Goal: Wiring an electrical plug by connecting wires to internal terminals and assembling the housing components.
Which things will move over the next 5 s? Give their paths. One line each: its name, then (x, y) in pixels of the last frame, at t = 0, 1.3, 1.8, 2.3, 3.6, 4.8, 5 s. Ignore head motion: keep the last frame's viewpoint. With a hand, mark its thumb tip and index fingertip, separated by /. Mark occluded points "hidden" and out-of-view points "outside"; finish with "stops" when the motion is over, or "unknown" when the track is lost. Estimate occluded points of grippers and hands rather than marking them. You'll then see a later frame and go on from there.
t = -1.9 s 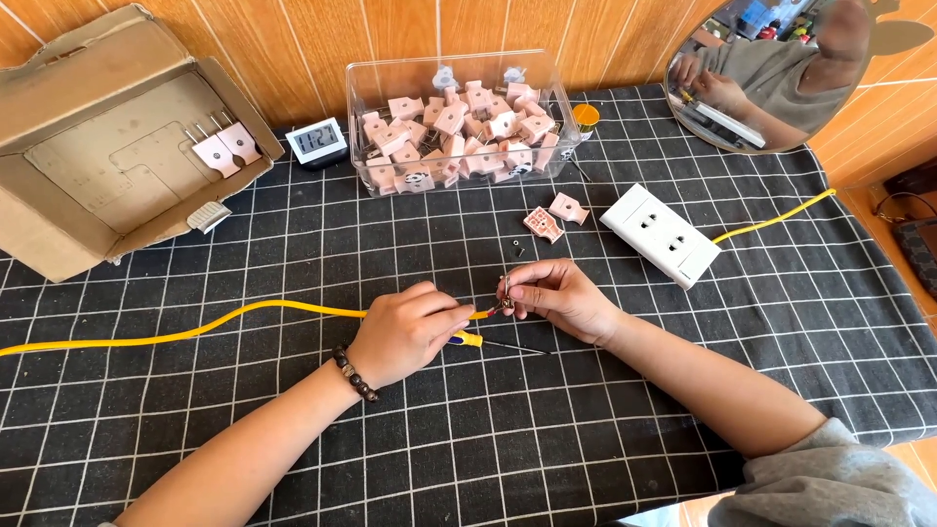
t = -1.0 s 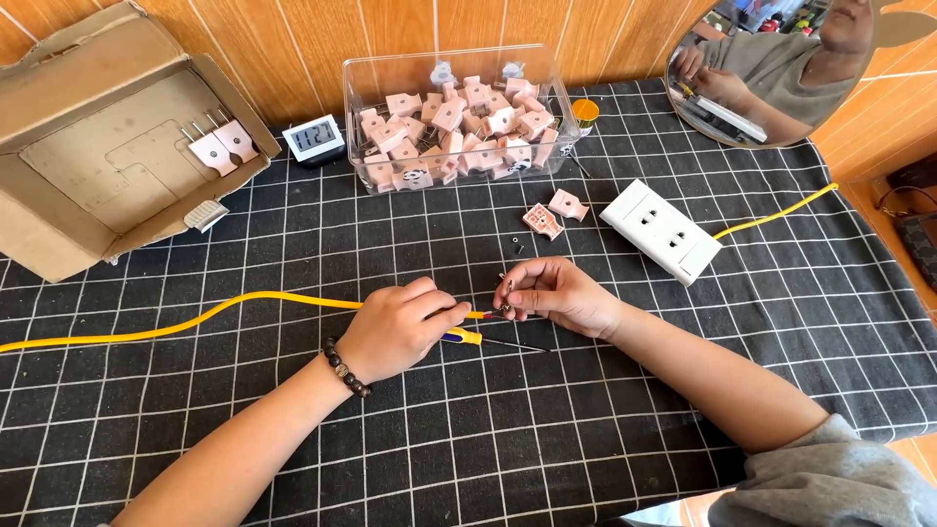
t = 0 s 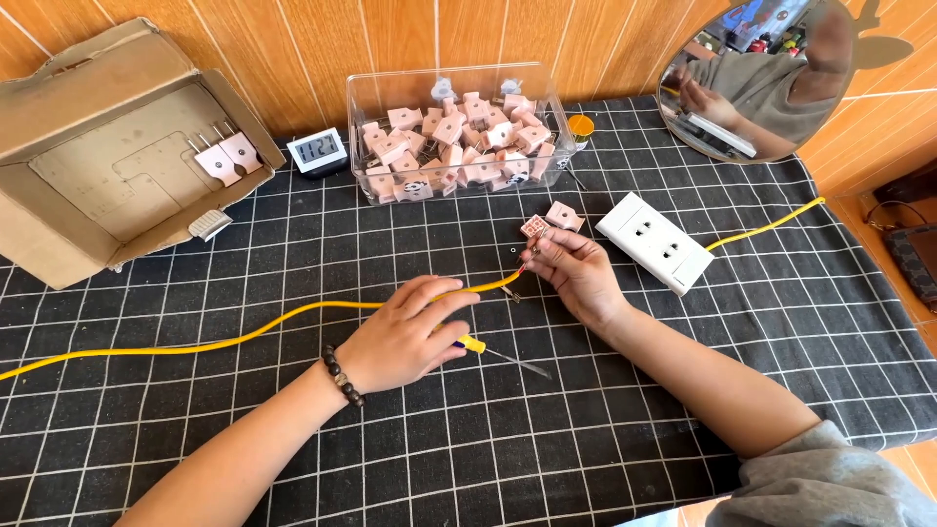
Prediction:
yellow electrical cable: (271, 324) (264, 330) (259, 332) (256, 333) (256, 341) (255, 351) (257, 350)
yellow-handled screwdriver: (480, 347) (444, 289) (444, 290) (457, 294) (452, 332) stops
metal plug prongs: (533, 250) (510, 276) (511, 277) (511, 279) (507, 259) (509, 272) (511, 274)
left hand: (465, 348)/(460, 330) (436, 296)/(449, 284) (435, 299)/(451, 295) (446, 308)/(460, 295) (452, 329)/(452, 317) (452, 345)/(456, 334) (450, 343)/(457, 333)
right hand: (542, 241)/(539, 235) (518, 267)/(516, 260) (518, 267)/(517, 262) (516, 269)/(515, 265) (497, 303)/(506, 284) (524, 268)/(522, 266) (522, 275)/(524, 267)

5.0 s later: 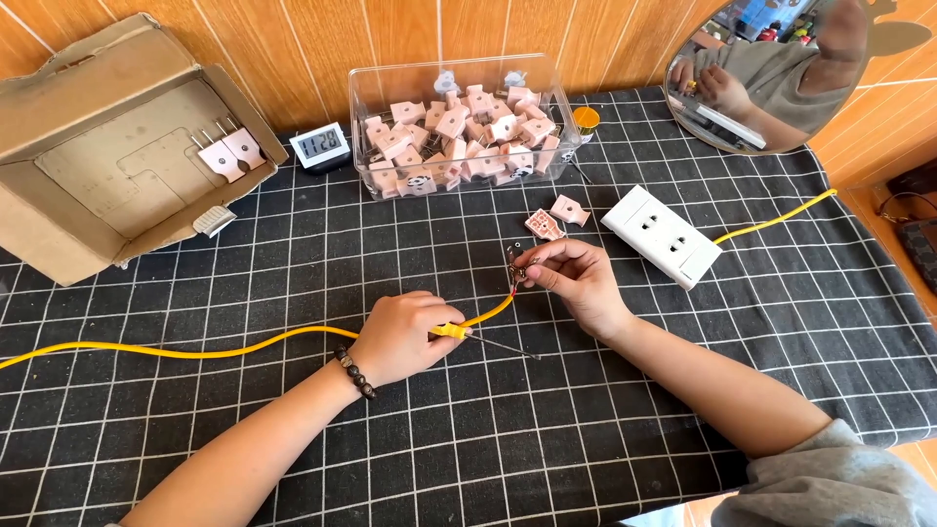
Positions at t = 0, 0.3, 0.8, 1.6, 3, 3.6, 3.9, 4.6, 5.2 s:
yellow electrical cable: (263, 344) (266, 343) (267, 343) (268, 327) (268, 317) (267, 317) stops
yellow-handled screwdriver: (461, 332) (458, 327) (448, 318) (449, 287) (443, 285) (440, 288) (445, 298) (451, 295) (452, 301)
left hand: (456, 338)/(463, 327) (457, 334)/(463, 325) (455, 330)/(459, 322) (442, 298)/(446, 276) (435, 282)/(437, 276) (427, 276)/(423, 289) (439, 290)/(432, 298) (444, 305)/(455, 295) (446, 306)/(445, 295)
right hand: (528, 269)/(530, 261) (528, 266)/(525, 261) (532, 264)/(525, 259) (532, 258)/(522, 257) (520, 270)/(512, 269) stops

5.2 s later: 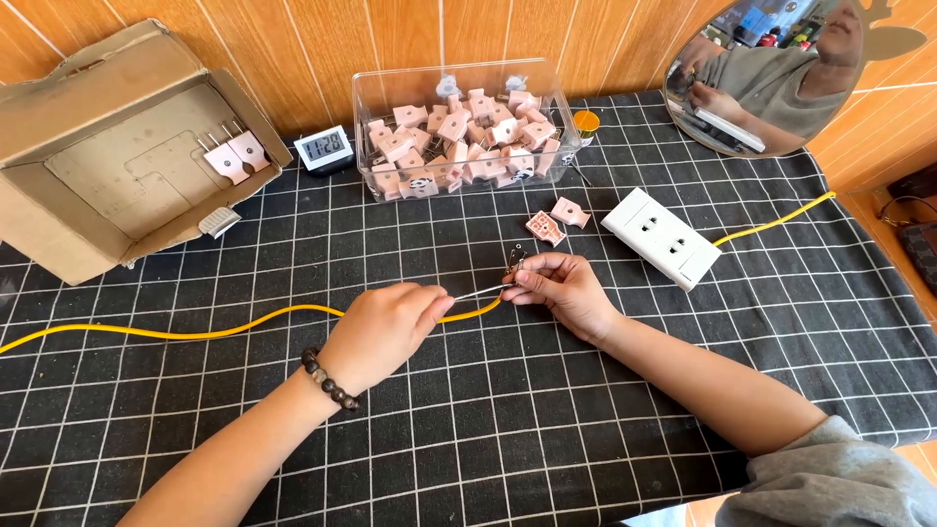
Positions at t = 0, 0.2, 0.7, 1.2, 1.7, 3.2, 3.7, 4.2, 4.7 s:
yellow electrical cable: (263, 319) (263, 322) (260, 324) (268, 328) (263, 330) (268, 346) (267, 352) stops
yellow-handled screwdriver: (452, 300) (459, 302) (412, 270) stops
pink plug housing base: (545, 227) (545, 227) (545, 227) (542, 227) (543, 248) (518, 273) stops
metal plug prongs: (514, 269) (514, 269) (512, 272) (490, 252) (497, 257) (517, 267) stops
left hand: (446, 305)/(445, 295) (453, 320)/(459, 298) (412, 277)/(412, 263) (464, 316)/(471, 309) (465, 318)/(473, 309) (473, 329)/(499, 311) stops
right hand: (518, 273)/(512, 271) (519, 271)/(513, 271) (519, 268)/(513, 270) (554, 237)/(543, 219) (536, 256)/(546, 245) (515, 287)/(505, 261) (509, 288)/(496, 262) (509, 289)/(498, 261) (506, 291)/(499, 251)

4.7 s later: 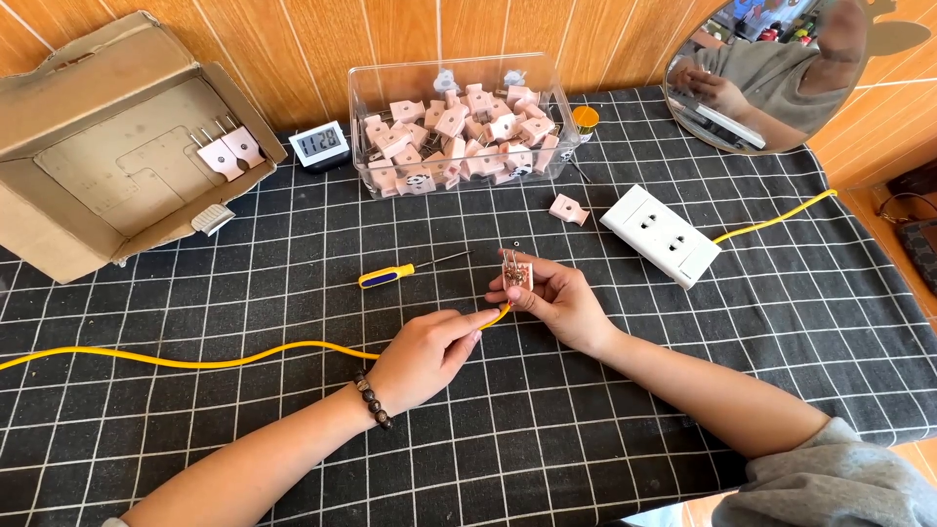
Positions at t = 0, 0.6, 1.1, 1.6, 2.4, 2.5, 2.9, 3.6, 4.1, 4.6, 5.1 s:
yellow electrical cable: (263, 354) (264, 353) (265, 353) (264, 352) (262, 348) (262, 355) (262, 359) (262, 362) (209, 370) (222, 370) (274, 351)
pink plug housing base: (517, 275) (517, 282) (507, 296) (508, 291) (509, 293) (506, 298) (506, 300) (508, 299) (508, 300) (507, 300) (519, 300)
pink plug housing cover: (568, 209) (568, 209) (568, 209) (568, 209) (568, 209) (568, 209) (568, 209) (568, 209) (584, 219) (541, 209) (508, 296)
metal plug prongs: (514, 268) (516, 269) (503, 284) (507, 281) (506, 281) (502, 285) (507, 290) (508, 290) (511, 287) (508, 283) hidden
left hand: (476, 332)/(502, 312) (475, 335)/(500, 317) (485, 337)/(505, 304) (489, 343)/(508, 305) (474, 339)/(497, 327) (475, 331)/(494, 313) (487, 345)/(509, 302) (481, 342)/(502, 295) (581, 234)/(569, 224) (533, 221)/(535, 196) (496, 321)/(514, 296)
right hand: (505, 290)/(498, 249) (513, 280)/(495, 269) (501, 300)/(487, 288) (505, 286)/(487, 279) (505, 288)/(486, 280) (505, 293)/(487, 286) (491, 303)/(479, 311) (491, 300)/(477, 295) (502, 297)/(489, 302) (503, 297)/(484, 295) (503, 292)/(490, 294)

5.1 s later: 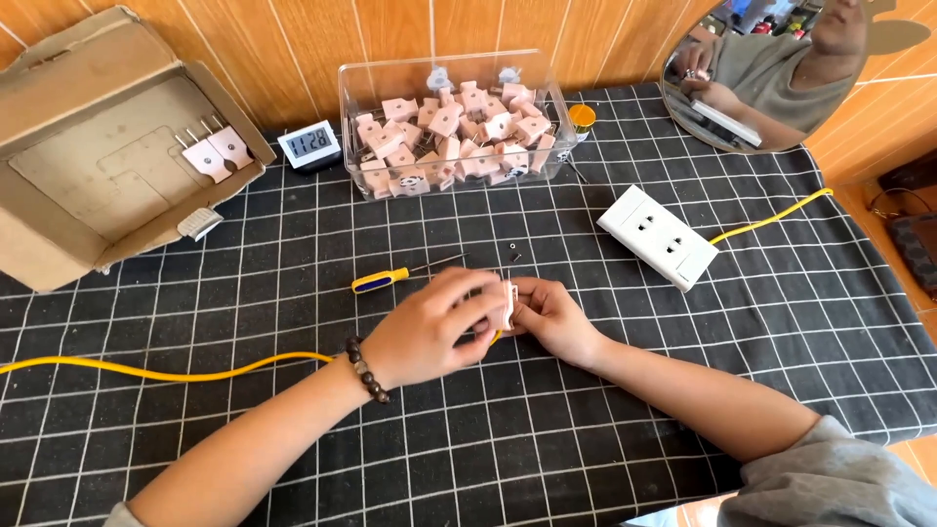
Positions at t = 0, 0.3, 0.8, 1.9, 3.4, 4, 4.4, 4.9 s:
pink plug housing base: (512, 303) (509, 307) (511, 301) (492, 362) (496, 303) (495, 301) stops
pink plug housing cover: (501, 305) (500, 306) (505, 300) (493, 359) (496, 303) (494, 301) stops
metal plug prongs: hidden hidden hidden (518, 357) (494, 279) (490, 279) (488, 279) (488, 271)
left hand: (489, 328)/(507, 303) (489, 331)/(506, 310) (492, 325)/(509, 308) (458, 306)/(466, 304) (476, 293)/(472, 260) (467, 295)/(471, 286) (481, 300)/(478, 271) (480, 306)/(475, 266)
right hand: (497, 296)/(484, 299) (496, 308)/(481, 295) (498, 319)/(484, 289) (487, 377)/(468, 351) (488, 321)/(479, 276) (495, 316)/(483, 283) (494, 319)/(479, 275) (491, 307)/(482, 296)

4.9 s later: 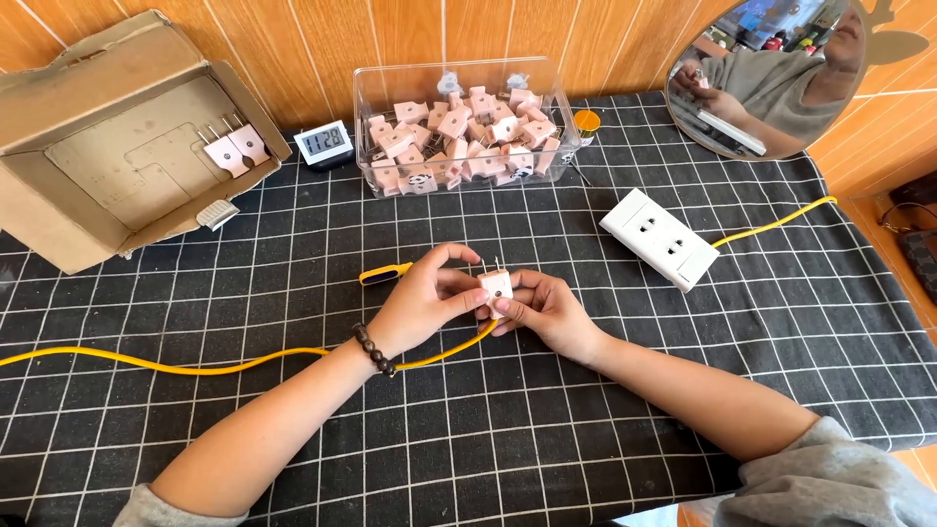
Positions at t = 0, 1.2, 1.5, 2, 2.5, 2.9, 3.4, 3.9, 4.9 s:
yellow electrical cable: (263, 359) (232, 360) (261, 349) (269, 347) (262, 352) (258, 355) stops
yellow-handled screwdriver: (401, 268) (440, 288) (454, 306) (466, 315) (476, 309) (471, 313) (459, 324) (475, 327) (477, 320)
small black screw: hidden (505, 281) (505, 282) (502, 287) (495, 293) stops
left hand: (483, 299)/(479, 261) (440, 297)/(444, 283) (457, 313)/(450, 312) (465, 330)/(462, 327) (489, 335)/(459, 324) (477, 342)/(487, 340) (476, 342)/(482, 305) (464, 342)/(490, 315) (464, 335)/(497, 334)

